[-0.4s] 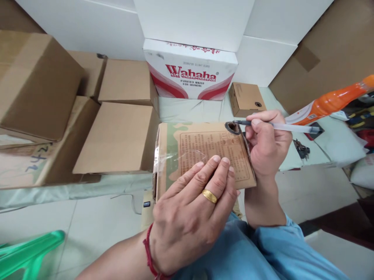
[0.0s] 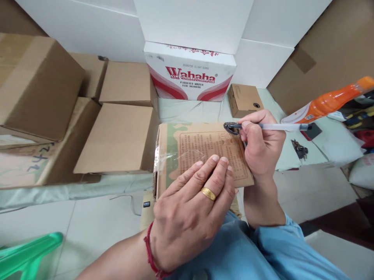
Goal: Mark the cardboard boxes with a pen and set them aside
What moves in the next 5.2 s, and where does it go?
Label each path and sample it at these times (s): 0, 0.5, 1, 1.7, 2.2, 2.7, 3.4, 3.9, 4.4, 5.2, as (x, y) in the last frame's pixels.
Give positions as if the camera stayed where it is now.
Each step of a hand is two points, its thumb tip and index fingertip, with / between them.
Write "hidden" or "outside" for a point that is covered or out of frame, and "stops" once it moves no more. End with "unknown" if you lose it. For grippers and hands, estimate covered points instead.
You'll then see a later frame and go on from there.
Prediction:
green-printed coconut cardboard box: (203, 159) (204, 160) (204, 160) (203, 160) (203, 160) (203, 159) (203, 159) (210, 148) (202, 112) (216, 116)
pen with black grip: (271, 127) (288, 134) (273, 128) (286, 135) (285, 138) (297, 146) (280, 156) (274, 159) stops
black smartphone: (257, 149) (257, 149) (257, 149) (257, 149) (257, 149) (257, 149) (257, 149) (257, 149) (257, 149) (250, 145)
left hand: (224, 188)/(233, 171) (223, 191)/(235, 173) (225, 190)/(235, 173) (225, 189)/(235, 173) (223, 190)/(234, 174) (227, 190)/(235, 172) (160, 137)/(156, 118) (177, 141)/(173, 123) (209, 143)/(221, 111) (211, 140)/(227, 124)
right hand: (245, 121)/(240, 129) (257, 125)/(251, 137) (246, 120)/(241, 129) (259, 126)/(252, 131) (256, 131)/(252, 137) (283, 134)/(278, 129) (269, 157)/(275, 158) (241, 171)/(228, 147) (230, 126)/(232, 109) (244, 154)/(259, 151)

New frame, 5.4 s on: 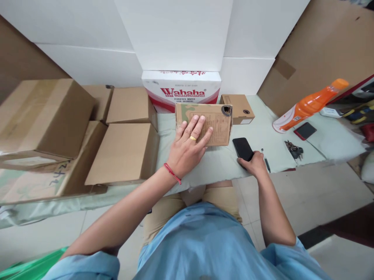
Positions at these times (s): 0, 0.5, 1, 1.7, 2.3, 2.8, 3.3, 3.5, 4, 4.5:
green-printed coconut cardboard box: (203, 124) (204, 122) (198, 121) (201, 130) (195, 131) (196, 133) (175, 130) (163, 128) stops
black smartphone: (243, 149) (239, 141) (232, 128) (249, 139) (241, 157) stops
left hand: (202, 146)/(213, 130) (207, 143)/(216, 127) (208, 143)/(216, 130) (193, 157)/(213, 137) (179, 154)/(162, 137) (172, 158)/(177, 151) (179, 182)/(178, 168) (185, 178)/(186, 182) (181, 171)/(179, 182) (181, 172)/(180, 182)
right hand: (239, 159)/(251, 153) (225, 157)/(249, 137) (216, 146)/(246, 126) (235, 151)/(259, 138) (236, 167)/(249, 156) (209, 146)/(209, 136) unknown

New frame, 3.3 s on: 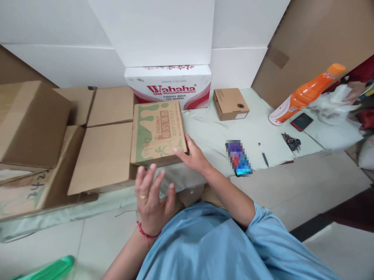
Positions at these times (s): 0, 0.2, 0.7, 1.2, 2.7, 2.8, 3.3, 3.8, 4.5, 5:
green-printed coconut cardboard box: (163, 129) (149, 128) stops
small plain brown cardboard box: (231, 103) (231, 103) (234, 101) (237, 100) (204, 166) (204, 165) (197, 169) (161, 178) (193, 179) (204, 177)
left hand: (172, 184)/(167, 170) (179, 178)/(180, 183) (175, 172)/(173, 183) (175, 172)/(176, 182) (184, 184)/(187, 174) (185, 186)/(187, 172) (178, 201)/(166, 185) (152, 195)/(152, 181) (144, 193)/(167, 178) (175, 208)/(172, 183)

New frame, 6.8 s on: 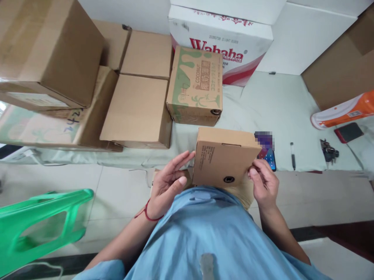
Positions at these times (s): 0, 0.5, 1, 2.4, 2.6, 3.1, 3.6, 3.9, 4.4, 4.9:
small plain brown cardboard box: (226, 158) (219, 155) (219, 149) (219, 144) stops
pen with black grip: (293, 156) (293, 154) (309, 156) (250, 174) (255, 172) (255, 170) (258, 176) (251, 178) (274, 175) (292, 153)
left hand: (183, 176)/(187, 153) (210, 187)/(215, 164) (206, 174)/(215, 156) (219, 163)/(225, 155) (219, 163)/(225, 155) (219, 163)/(225, 155) (220, 162)/(225, 155) (220, 162)/(225, 155) (222, 167)/(226, 155) (218, 171)/(226, 160)
right hand: (250, 170)/(247, 161) (283, 157)/(294, 152) (306, 151)/(311, 158) (233, 166)/(231, 168) (237, 163)/(234, 165) (238, 160)/(236, 162) (241, 166)/(239, 168) (235, 169)/(233, 170) (259, 163)/(259, 159) (298, 156)/(297, 143)

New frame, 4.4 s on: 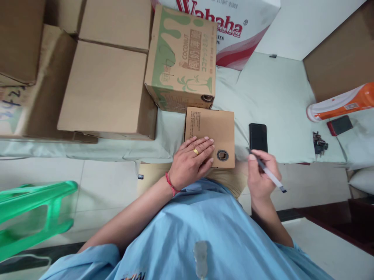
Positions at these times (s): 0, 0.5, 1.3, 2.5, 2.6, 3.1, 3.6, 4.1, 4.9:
small plain brown cardboard box: (210, 138) (210, 137) (211, 139) (209, 137) (209, 138) (209, 142) (208, 141) (233, 133) (270, 73)
pen with black grip: (266, 170) (283, 145) stops
black smartphone: (258, 140) (258, 140) (255, 146) (238, 173) (247, 167) (249, 143) stops
left hand: (212, 161)/(217, 149) (209, 165)/(218, 154) (211, 171)/(216, 156) (201, 168)/(210, 160) (201, 168)/(209, 162) (181, 166)/(178, 148) (190, 159)/(186, 145) (175, 149)/(180, 147) (179, 146)/(181, 142)
right hand: (251, 157)/(252, 152) (289, 148)/(290, 135) (245, 152)/(262, 148) (222, 178)/(245, 166) (230, 171)/(253, 162) (238, 149)/(254, 144) (224, 164)/(224, 152) (255, 152)/(257, 144) (302, 83)/(300, 89)

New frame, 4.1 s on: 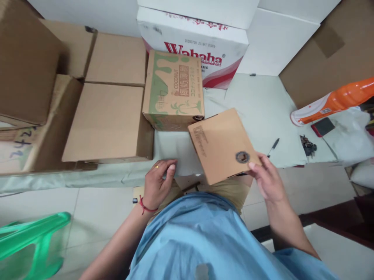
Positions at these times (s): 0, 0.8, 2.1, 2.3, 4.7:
green-printed coconut cardboard box: (174, 89) (174, 89) (194, 144) (193, 151) (186, 140)
small plain brown cardboard box: (225, 145) (251, 91) stops
left hand: (173, 166)/(177, 164) (176, 163)/(178, 158) (173, 199)/(172, 174) (150, 202)/(166, 165) (165, 161)/(169, 151)
right hand: (248, 161)/(250, 153) (280, 95)/(279, 101) (231, 166)/(227, 158) (228, 162)/(222, 157) (228, 171)/(236, 147)

